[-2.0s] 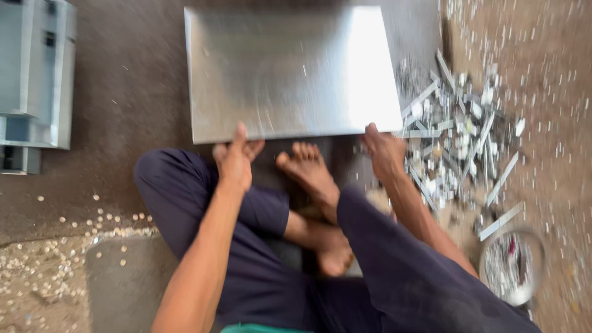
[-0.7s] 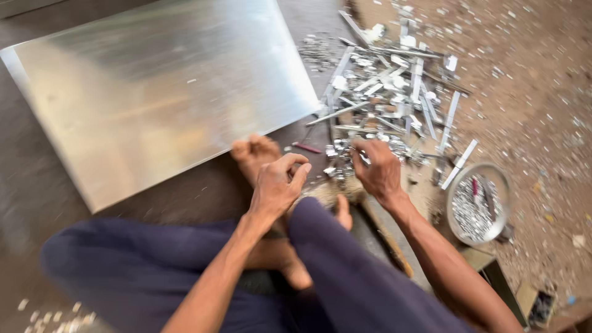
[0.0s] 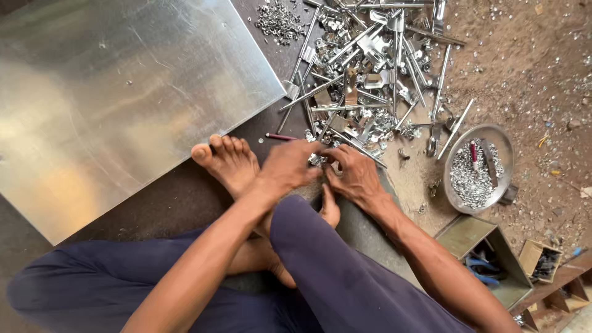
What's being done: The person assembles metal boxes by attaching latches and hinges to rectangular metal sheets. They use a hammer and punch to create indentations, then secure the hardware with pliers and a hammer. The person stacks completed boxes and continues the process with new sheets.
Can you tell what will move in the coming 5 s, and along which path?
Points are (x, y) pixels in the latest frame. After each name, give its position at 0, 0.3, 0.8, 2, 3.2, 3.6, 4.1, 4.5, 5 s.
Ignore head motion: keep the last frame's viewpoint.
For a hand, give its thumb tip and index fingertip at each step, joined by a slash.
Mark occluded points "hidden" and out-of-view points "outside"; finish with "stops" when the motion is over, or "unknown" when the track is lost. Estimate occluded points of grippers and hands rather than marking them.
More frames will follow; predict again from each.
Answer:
shiny rectangular metal sheet: (125, 106) (125, 106) (125, 106) (125, 106) (122, 74) (103, 88) (47, 101) stops
ball-peen hammer with wooden handle: (379, 210) (384, 214) (392, 218) (357, 210) stops
steel latch rod with hasp: hidden hidden hidden hidden hidden hidden (316, 77) (222, 79) (267, 53)
left hand: (316, 168)/(320, 148) (296, 147)/(303, 134) (352, 182)/(360, 176) (305, 134)/(309, 124) (44, 133)/(48, 155) (40, 127)/(42, 146) (203, 142)/(198, 128) (160, 146)/(145, 117) (93, 134)/(89, 124)
right hand: (327, 164)/(325, 152) (346, 172)/(352, 164) (386, 241)/(389, 231) (326, 163)/(326, 152) (259, 83)/(264, 86) (267, 90)/(270, 98) (345, 69)/(344, 65) (227, 70)/(210, 57) (263, 33)/(264, 40)

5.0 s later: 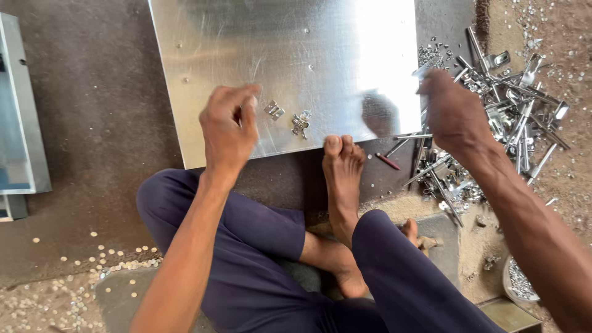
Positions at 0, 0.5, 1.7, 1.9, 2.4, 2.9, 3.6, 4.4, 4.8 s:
steel latch rod with hasp: (423, 102) (374, 104) (318, 179) (316, 186) (320, 185) (314, 171) (332, 172) (341, 156) (312, 102)
small steel saddle bracket: hidden hidden (320, 197) (317, 201) (321, 201) (317, 185) (336, 188) (334, 170) (296, 115)
small steel saddle bracket: hidden hidden (311, 121) (318, 124) (311, 131) (306, 118) (322, 111) (341, 141) (320, 86)
left hand: (262, 104)/(266, 95) (284, 120)/(277, 111) (305, 121)/(312, 102) (305, 120)/(316, 105) (311, 152)/(310, 156) (290, 133)/(296, 122) (313, 122)/(320, 98) (300, 125)/(303, 101) (314, 138)/(307, 125)
right hand: (432, 86)/(424, 90) (369, 134)/(362, 128) (347, 180)/(350, 193) (351, 181)/(339, 183) (352, 178)/(340, 182) (339, 159)/(329, 159) (362, 164)/(349, 160) (370, 158)/(354, 163) (336, 124)/(324, 117)

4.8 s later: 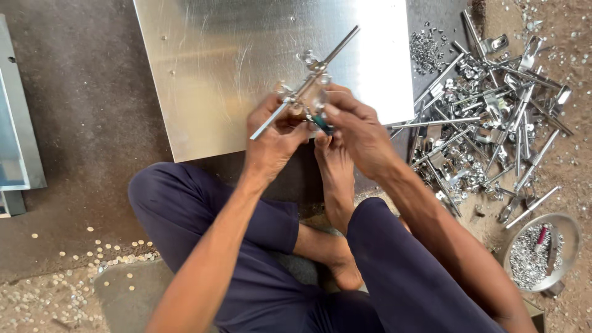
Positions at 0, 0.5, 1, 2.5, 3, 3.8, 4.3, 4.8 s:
steel latch rod with hasp: (306, 84) (290, 112) (282, 100) (296, 114) (296, 114) (294, 112) stops
small steel saddle bracket: (290, 98) (277, 124) (282, 119) (297, 128) (297, 128) (294, 126) stops
small steel saddle bracket: (314, 67) (300, 98) (281, 88) (292, 74) (291, 73) (289, 73) stops
short maroon pencil: hidden hidden hidden (381, 153) (330, 128) (303, 128) (281, 130) (302, 68)
left hand: (308, 122)/(301, 108) (294, 147)/(300, 139) (271, 136)/(269, 120) (296, 114)/(280, 53) (296, 120)/(289, 60) (297, 119)/(288, 60) (297, 116)/(284, 58) (292, 119)/(286, 59)
right hand: (330, 107)/(318, 100) (318, 134)/(299, 127) (310, 105)/(304, 98) (389, 157)/(391, 151) (333, 135)/(336, 125) (304, 131)/(300, 123) (286, 137)/(281, 127) (306, 69)/(304, 64)

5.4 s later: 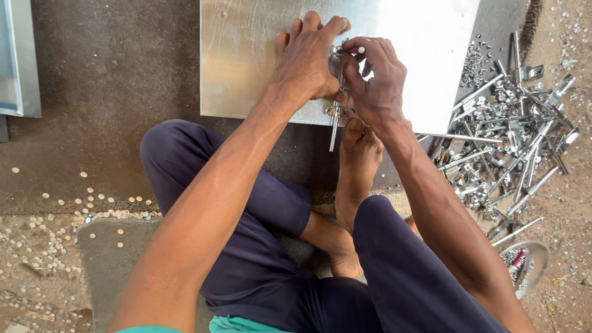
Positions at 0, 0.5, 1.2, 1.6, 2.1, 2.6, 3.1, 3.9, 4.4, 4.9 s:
shiny rectangular metal sheet: (333, 57) (333, 57) (333, 57) (333, 57) (333, 57) (333, 57) (333, 57) (333, 57) (333, 57) (366, 31)
steel latch rod with hasp: (339, 94) (339, 94) (339, 93) (350, 99) (351, 87) (347, 87) (351, 87) (333, 126) (322, 151) (322, 151)
small steel saddle bracket: (335, 111) (335, 109) (337, 110) (347, 115) hidden hidden hidden hidden hidden (306, 142)
small steel saddle bracket: (339, 54) (338, 54) (346, 52) (356, 55) (354, 42) (352, 44) (354, 42) hidden hidden hidden
short maroon pencil: (351, 51) (349, 49) (388, 105) (363, 106) (384, 110) (388, 101) (427, 131) (407, 156) (399, 153) (399, 153)
left hand: (330, 84)/(348, 28) (329, 83)/(347, 29) (338, 93)/(341, 37) (327, 62)/(329, 74) (368, 110)/(375, 91) (363, 110)/(369, 94) (365, 113)/(366, 81) (309, 164)/(324, 152) (275, 126)/(278, 128) (291, 61)/(299, 76)
right hand: (350, 56)/(349, 47) (348, 53)/(347, 44) (390, 105)/(380, 106) (373, 116)/(373, 106) (386, 116)/(389, 103) (388, 102)/(390, 95) (421, 130)/(423, 120) (421, 158)/(426, 151) (417, 158)/(425, 152) (478, 90)/(479, 95)

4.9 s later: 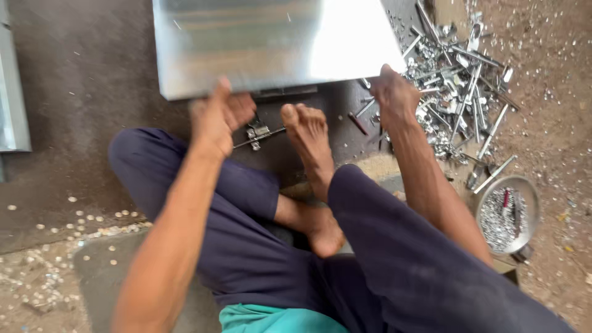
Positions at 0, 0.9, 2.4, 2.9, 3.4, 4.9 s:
shiny rectangular metal sheet: (276, 42) (256, 79) stops
olive metal toolbox: (507, 274) (507, 274) (507, 274) (519, 314) (470, 290) (470, 290)
left hand: (217, 75)/(233, 88) (231, 134)/(243, 139) (472, 262)/(460, 259) (464, 263)/(452, 259) (464, 247)/(454, 242) (466, 252)/(456, 246)
right hand: (390, 65)/(395, 70) (403, 147)/(403, 145) outside outside (476, 324)/(475, 322) (485, 327)/(481, 332)

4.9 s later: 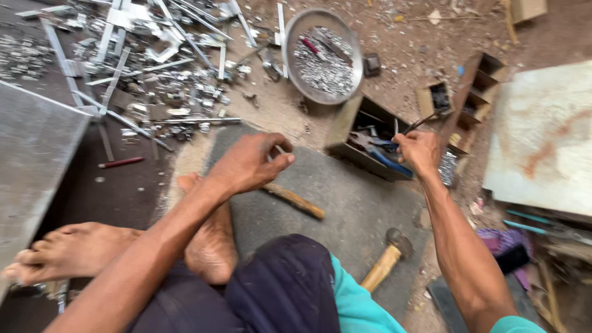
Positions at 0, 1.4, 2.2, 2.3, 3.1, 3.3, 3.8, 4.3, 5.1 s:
shiny rectangular metal sheet: (32, 162) (32, 162) (32, 162) (32, 162) (5, 212) outside outside stops
ball-peen hammer with wooden handle: (289, 197) (263, 175) (93, 220) (56, 222) (12, 75) (26, 70) (47, 189) (52, 221) (88, 191)
round-headed steel punch: (398, 137) outside outside outside outside outside outside outside outside
thin dark metal rod: (421, 122) (376, 150) hidden hidden hidden hidden hidden hidden hidden
left hand: (294, 160)/(291, 153) outside outside outside outside outside outside outside outside
right hand: (395, 141)/(397, 145) (257, 210)/(267, 188) (97, 279)/(79, 247) (56, 305)/(24, 278) (6, 144)/(14, 121) (30, 134)/(36, 116) (54, 268)/(53, 243) (70, 265)/(76, 252) (92, 255)/(99, 233)

